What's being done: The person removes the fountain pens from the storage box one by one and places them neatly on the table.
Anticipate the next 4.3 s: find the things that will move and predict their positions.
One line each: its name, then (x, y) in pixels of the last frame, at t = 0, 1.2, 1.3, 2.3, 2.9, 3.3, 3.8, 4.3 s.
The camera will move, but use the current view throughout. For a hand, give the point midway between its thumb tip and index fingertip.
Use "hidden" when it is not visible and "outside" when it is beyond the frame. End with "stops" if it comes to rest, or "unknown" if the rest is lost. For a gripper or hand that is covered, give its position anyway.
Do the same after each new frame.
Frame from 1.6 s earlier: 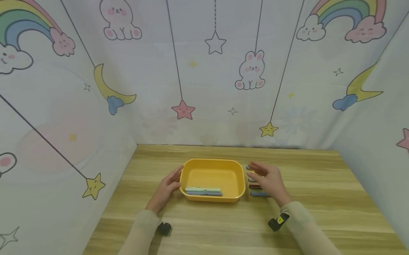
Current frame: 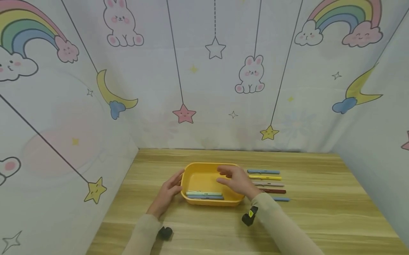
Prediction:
mint green fountain pen: (204, 193) (204, 193) (204, 193) (203, 192) (206, 191) (207, 189) (210, 181) (212, 174)
right hand: (213, 173) (205, 189) (205, 189) (207, 189) (210, 186) (210, 185) (211, 178) (215, 172)

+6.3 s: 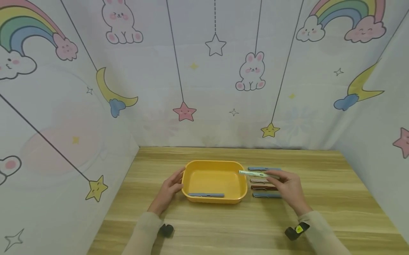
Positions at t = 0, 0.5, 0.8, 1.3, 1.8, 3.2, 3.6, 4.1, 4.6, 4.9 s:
mint green fountain pen: (258, 174) (266, 181) (268, 188) (272, 196) (272, 203) stops
right hand: (261, 174) (271, 181) (274, 187) (275, 195) (274, 199) (274, 201) (274, 201) (274, 201) (273, 190) (267, 186)

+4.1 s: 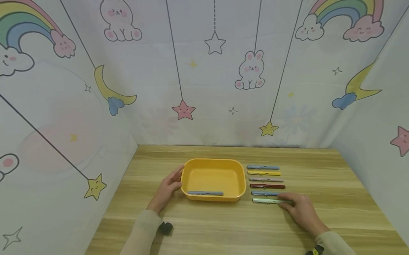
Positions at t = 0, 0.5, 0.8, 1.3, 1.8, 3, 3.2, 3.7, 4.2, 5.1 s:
right hand: (273, 199) (272, 189) (266, 184) (250, 179) (235, 173) (211, 184) (210, 187) (209, 189) (209, 187) (209, 179)

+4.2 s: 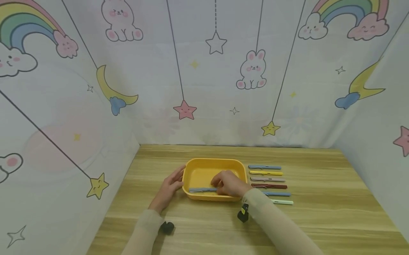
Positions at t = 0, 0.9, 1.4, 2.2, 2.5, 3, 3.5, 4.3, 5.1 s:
blue fountain pen: (206, 190) (208, 184) (209, 177) (216, 172) (224, 172) (240, 168) (254, 174) (269, 187) (272, 202)
right hand: (211, 187) (211, 179) (213, 174) (223, 172) (230, 172) (248, 169) (261, 175) (276, 186) (279, 199)

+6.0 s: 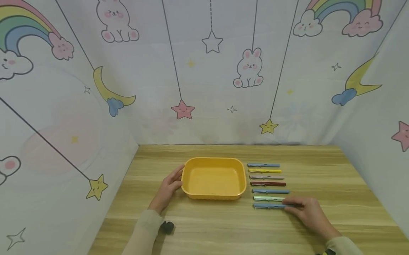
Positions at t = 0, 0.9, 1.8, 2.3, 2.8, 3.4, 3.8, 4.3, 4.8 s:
blue fountain pen: (272, 206) (273, 207) (289, 208) stops
right hand: (278, 204) (278, 206) (277, 200) (268, 187) (249, 178) (228, 174) (217, 175) (208, 185) (208, 189)

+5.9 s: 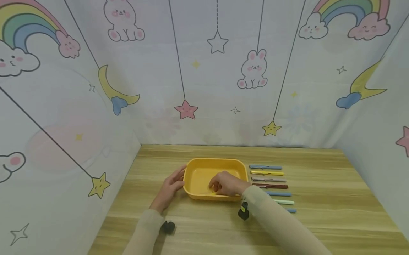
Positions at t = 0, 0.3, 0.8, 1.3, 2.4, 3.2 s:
yellow fountain pen: hidden (211, 192) (212, 190) (214, 181) (219, 172) (228, 171)
right hand: (209, 189) (210, 189) (211, 188) (212, 179) (217, 170) (228, 170)

